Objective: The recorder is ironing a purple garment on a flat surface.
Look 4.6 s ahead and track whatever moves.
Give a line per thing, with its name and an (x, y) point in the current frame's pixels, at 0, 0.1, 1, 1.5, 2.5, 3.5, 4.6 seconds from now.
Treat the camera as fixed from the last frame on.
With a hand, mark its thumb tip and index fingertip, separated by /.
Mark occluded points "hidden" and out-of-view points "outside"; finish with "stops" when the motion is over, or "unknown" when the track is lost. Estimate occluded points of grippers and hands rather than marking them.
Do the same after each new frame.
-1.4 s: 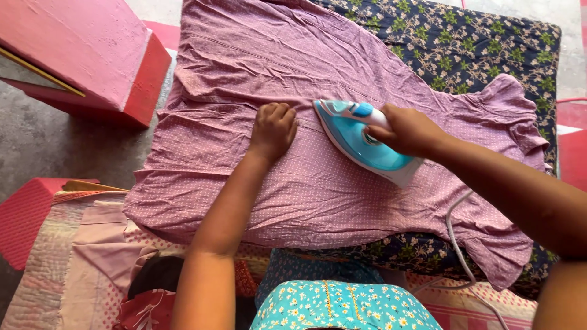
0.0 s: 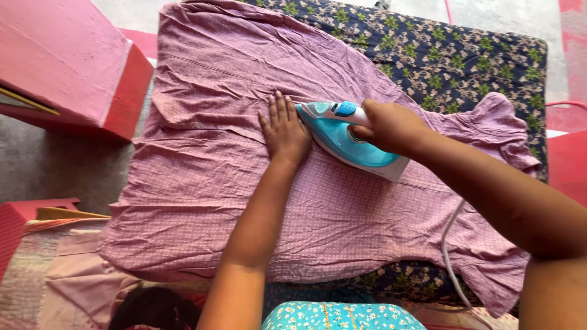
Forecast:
blue and white steam iron: (353, 141) (357, 143) (358, 122) (356, 116) (338, 87) (368, 90) (370, 65)
left hand: (300, 119)/(284, 95) (301, 120)/(286, 96) (319, 158)/(312, 129) (320, 165)/(312, 131) (329, 134)/(300, 104) (328, 115)/(303, 87) (333, 104)/(296, 74)
right hand: (352, 132)/(369, 119) (358, 135)/(375, 121) (358, 113)/(374, 98) (357, 106)/(374, 90) (335, 74)/(352, 60) (367, 78)/(386, 64) (365, 41)/(388, 34)

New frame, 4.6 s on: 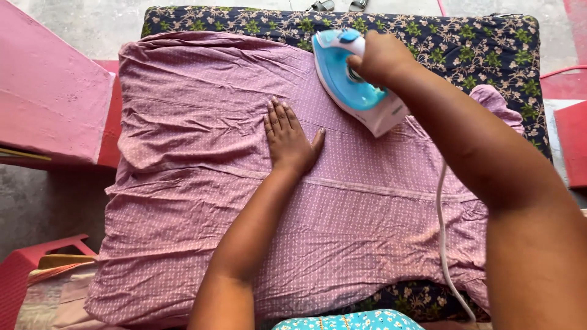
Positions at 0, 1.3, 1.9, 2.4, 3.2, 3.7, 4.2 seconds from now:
blue and white steam iron: (356, 84) (335, 85) (345, 110) (330, 101) (309, 97) (301, 109) (318, 125)
left hand: (323, 128)/(282, 102) (324, 134)/(279, 102) (326, 137)/(280, 103) (314, 138)/(272, 108) (301, 143)/(262, 117) (295, 144)/(261, 120) (286, 141)/(256, 117)
right hand: (348, 62)/(371, 51) (323, 69)/(346, 61) (332, 94)/(361, 91) (315, 83)/(337, 84) (293, 79)/(317, 80) (287, 93)/(312, 87) (307, 112)/(330, 107)

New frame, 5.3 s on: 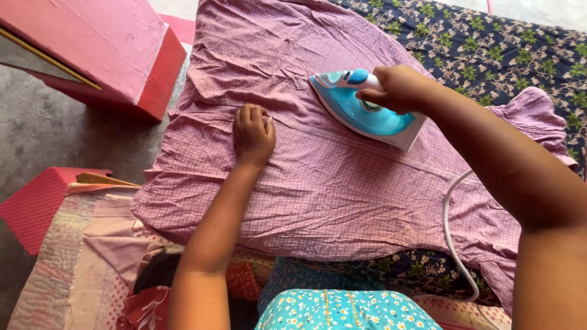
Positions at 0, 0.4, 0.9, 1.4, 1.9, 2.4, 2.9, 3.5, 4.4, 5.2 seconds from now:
blue and white steam iron: (369, 110) (322, 93) (360, 108) (325, 96) (318, 95) (328, 101) (300, 93) (321, 109) (305, 108) (319, 108)
purple patterned garment: (338, 138) (331, 140) (339, 138) (333, 136) (331, 139) (331, 138) (331, 138) (331, 138) (325, 135) (342, 135)
left hand: (269, 120)/(262, 111) (263, 113)/(261, 96) (256, 114)/(258, 108) (238, 116)/(240, 113) (212, 119)/(214, 113) (254, 101)/(224, 81) (238, 100)/(202, 81) (229, 99)/(198, 80) (182, 94)/(174, 91) (229, 117)/(222, 111)
right hand: (357, 97)/(381, 91) (309, 78)/(333, 75) (348, 98)/(372, 92) (313, 87)/(337, 79) (303, 85)/(326, 80) (318, 91)/(337, 85) (283, 82)/(305, 79) (310, 100)/(328, 94) (294, 103)/(309, 95) (307, 99)/(325, 90)

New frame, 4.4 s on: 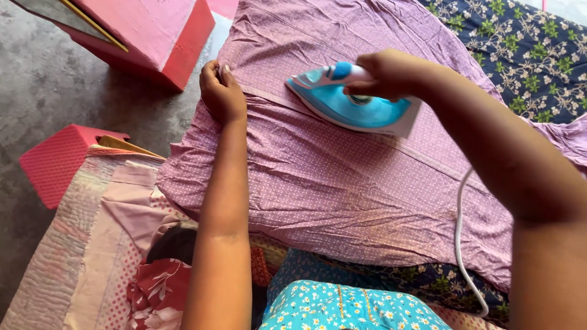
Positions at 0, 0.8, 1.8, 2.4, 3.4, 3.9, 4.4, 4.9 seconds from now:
blue and white steam iron: (356, 101) (370, 102) (335, 98) (326, 99) (323, 94) (341, 103) (345, 115) (351, 122)
purple patterned garment: (371, 133) (387, 135) (377, 138) (372, 138) (392, 138) stops
left hand: (225, 68)/(218, 64) (270, 99)/(264, 91) (230, 77)/(227, 75) (228, 78)/(225, 73) (249, 85)/(247, 87) (305, 185)/(304, 179) (315, 176)/(305, 168) (328, 167)/(283, 130)
right hand: (347, 95)/(362, 87) (360, 91)/(380, 84) (323, 88)/(339, 83) (315, 90)/(329, 85) (307, 82)/(326, 75) (328, 93)/(347, 85) (335, 106)/(352, 97) (340, 112)/(358, 104)

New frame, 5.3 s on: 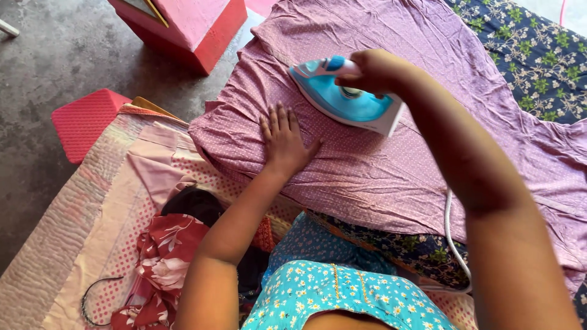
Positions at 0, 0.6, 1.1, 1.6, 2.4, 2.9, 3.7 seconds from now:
blue and white steam iron: (347, 95) (358, 109) (346, 110) (343, 112) (344, 116) (327, 107) (333, 113)
left hand: (321, 138)/(288, 107) (310, 148)/(308, 143) (312, 148)/(313, 144) (314, 150)/(313, 146) (314, 149)/(310, 147) (324, 157)/(322, 154) (335, 206)/(340, 196)
right hand: (336, 85)/(352, 81) (348, 99)/(367, 95) (335, 101)/(354, 94) (331, 104)/(349, 97) (337, 112)/(353, 100) (341, 103)/(350, 89) (322, 100)/(352, 89)

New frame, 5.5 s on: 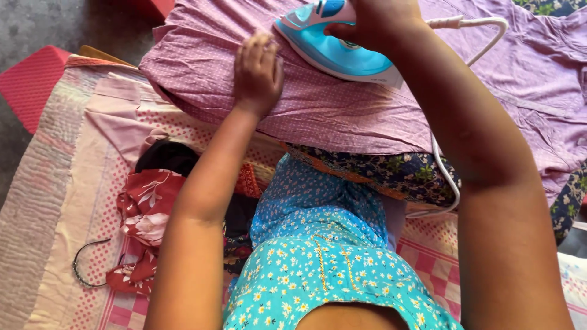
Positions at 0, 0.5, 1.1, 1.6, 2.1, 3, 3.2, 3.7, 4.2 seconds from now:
blue and white steam iron: hidden (368, 46) (359, 44) (362, 51) (323, 38) (338, 48) (325, 48) (323, 52) (308, 44)
purple patterned garment: (371, 73) (371, 73) (371, 73) (371, 73) (371, 73) (364, 55) (362, 53) (363, 50) (362, 48)
left hand: (277, 60)/(271, 44) (301, 38)/(293, 22) (296, 67)/(293, 51) (266, 47)/(264, 40) (266, 97)/(255, 88) (296, 108)/(296, 103) (296, 110)/(297, 107) (257, 104)/(239, 101) (246, 93)/(245, 94)

